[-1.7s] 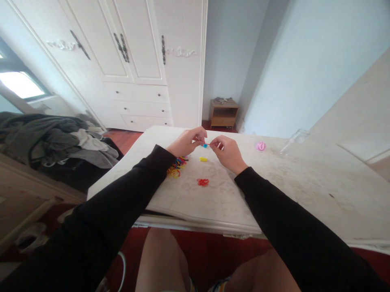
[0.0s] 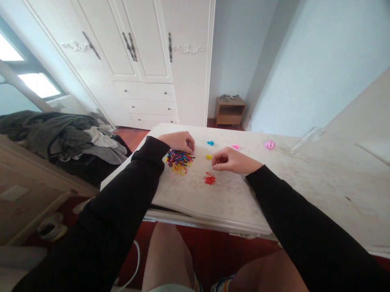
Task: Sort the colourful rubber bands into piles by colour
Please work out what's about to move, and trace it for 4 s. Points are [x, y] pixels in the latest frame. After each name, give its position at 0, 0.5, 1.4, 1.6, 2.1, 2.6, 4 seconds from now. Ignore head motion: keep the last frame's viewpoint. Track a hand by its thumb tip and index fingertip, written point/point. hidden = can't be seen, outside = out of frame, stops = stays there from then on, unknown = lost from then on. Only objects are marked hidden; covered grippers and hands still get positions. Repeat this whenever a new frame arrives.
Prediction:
pink rubber band: hidden hidden hidden hidden [205, 145] [210, 150] [241, 144]
left hand: [192, 154]/[192, 154] [192, 154]/[192, 154] [193, 148]/[193, 150] [194, 147]/[194, 148] [207, 151]/[204, 144] [210, 155]/[208, 149] [209, 149]/[207, 145]
right hand: [214, 169]/[217, 171] [212, 169]/[215, 172] [210, 170]/[215, 173] [210, 169]/[214, 172] [215, 153]/[214, 154] [213, 151]/[213, 154] [243, 143]/[242, 144]

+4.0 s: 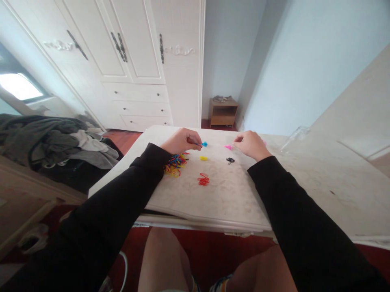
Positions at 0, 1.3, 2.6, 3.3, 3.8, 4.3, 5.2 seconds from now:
black rubber band: [200, 146] [203, 149] [212, 139] [230, 159] hidden hidden hidden
right hand: [235, 143]/[234, 144] [206, 150]/[206, 152] [218, 137]/[218, 140] [233, 159]/[234, 161] [211, 152]/[213, 151] [207, 152]/[207, 154] [208, 149]/[208, 153]

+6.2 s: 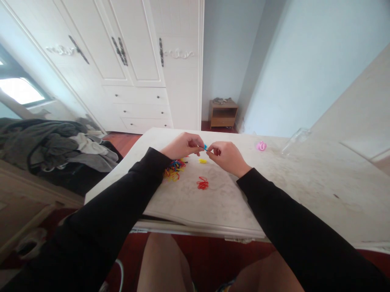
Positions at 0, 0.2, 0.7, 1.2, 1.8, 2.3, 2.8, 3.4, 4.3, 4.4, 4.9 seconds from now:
blue rubber band: [205, 150] [206, 150] [206, 150] [205, 149] [207, 142] [201, 143] [201, 146] hidden hidden hidden hidden
left hand: [205, 151]/[202, 149] [205, 151]/[202, 150] [204, 153]/[202, 151] [204, 151]/[203, 150] [194, 143]/[193, 145] [198, 144]/[198, 146] [200, 144]/[199, 146] [186, 153]/[187, 153] [196, 154]/[196, 154] [199, 156]/[198, 156] [198, 152]/[201, 150]
right hand: [208, 152]/[209, 155] [208, 152]/[209, 155] [210, 152]/[209, 154] [210, 152]/[209, 155] [220, 143]/[220, 146] [211, 147]/[212, 146] [213, 150]/[212, 151] [215, 150]/[214, 152] [204, 156]/[205, 155] [202, 157]/[203, 156] [209, 151]/[207, 154]

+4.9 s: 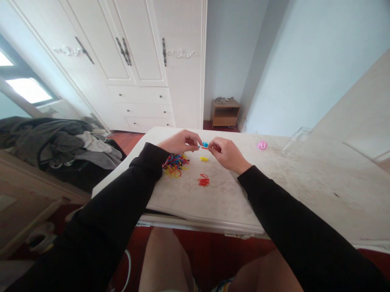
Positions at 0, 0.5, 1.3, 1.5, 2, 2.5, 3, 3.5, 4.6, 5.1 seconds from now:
red rubber band: [205, 148] [206, 148] [208, 147] [205, 158] [204, 175] hidden hidden hidden hidden hidden
left hand: [200, 150]/[202, 148] [203, 149]/[202, 150] [205, 149]/[203, 149] [205, 149]/[203, 146] [205, 154]/[205, 148] [207, 157]/[208, 149] [207, 155]/[206, 152] [207, 153]/[204, 151] [197, 140]/[197, 142] [185, 151]/[186, 151]
right hand: [210, 149]/[209, 152] [211, 148]/[211, 151] [213, 147]/[213, 149] [210, 156]/[211, 159] [208, 170]/[207, 174] [209, 152]/[208, 153] [212, 147]/[212, 150] [216, 145]/[216, 147] [220, 143]/[217, 140] [219, 144]/[216, 142]

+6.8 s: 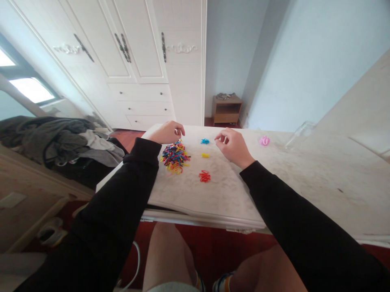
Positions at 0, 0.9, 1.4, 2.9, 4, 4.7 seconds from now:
yellow rubber band: [181, 138] [207, 145] [207, 143] [209, 141] [210, 140] [225, 134]
left hand: [177, 139]/[183, 138] [206, 147]/[209, 147] [207, 141]/[207, 141] [208, 140]/[205, 143] [209, 140]/[206, 143] [199, 136]/[197, 138]
right hand: [218, 141]/[216, 143] [206, 147]/[208, 151] [207, 145]/[208, 148] [213, 142]/[212, 145] [214, 141]/[213, 144] [228, 132]/[228, 137]

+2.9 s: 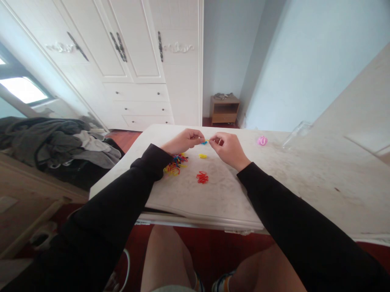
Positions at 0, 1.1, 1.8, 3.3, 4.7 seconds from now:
yellow rubber band: [207, 141] [207, 141] [222, 134] hidden hidden
yellow rubber band: hidden hidden [197, 135] [203, 147] [205, 146]
left hand: [206, 141]/[202, 144] [206, 140]/[203, 143] [196, 137]/[194, 139] [199, 146]/[206, 141] [207, 147]/[203, 144]
right hand: [211, 142]/[210, 145] [212, 141]/[211, 144] [226, 132]/[225, 137] [210, 152]/[206, 151] [204, 147]/[206, 149]

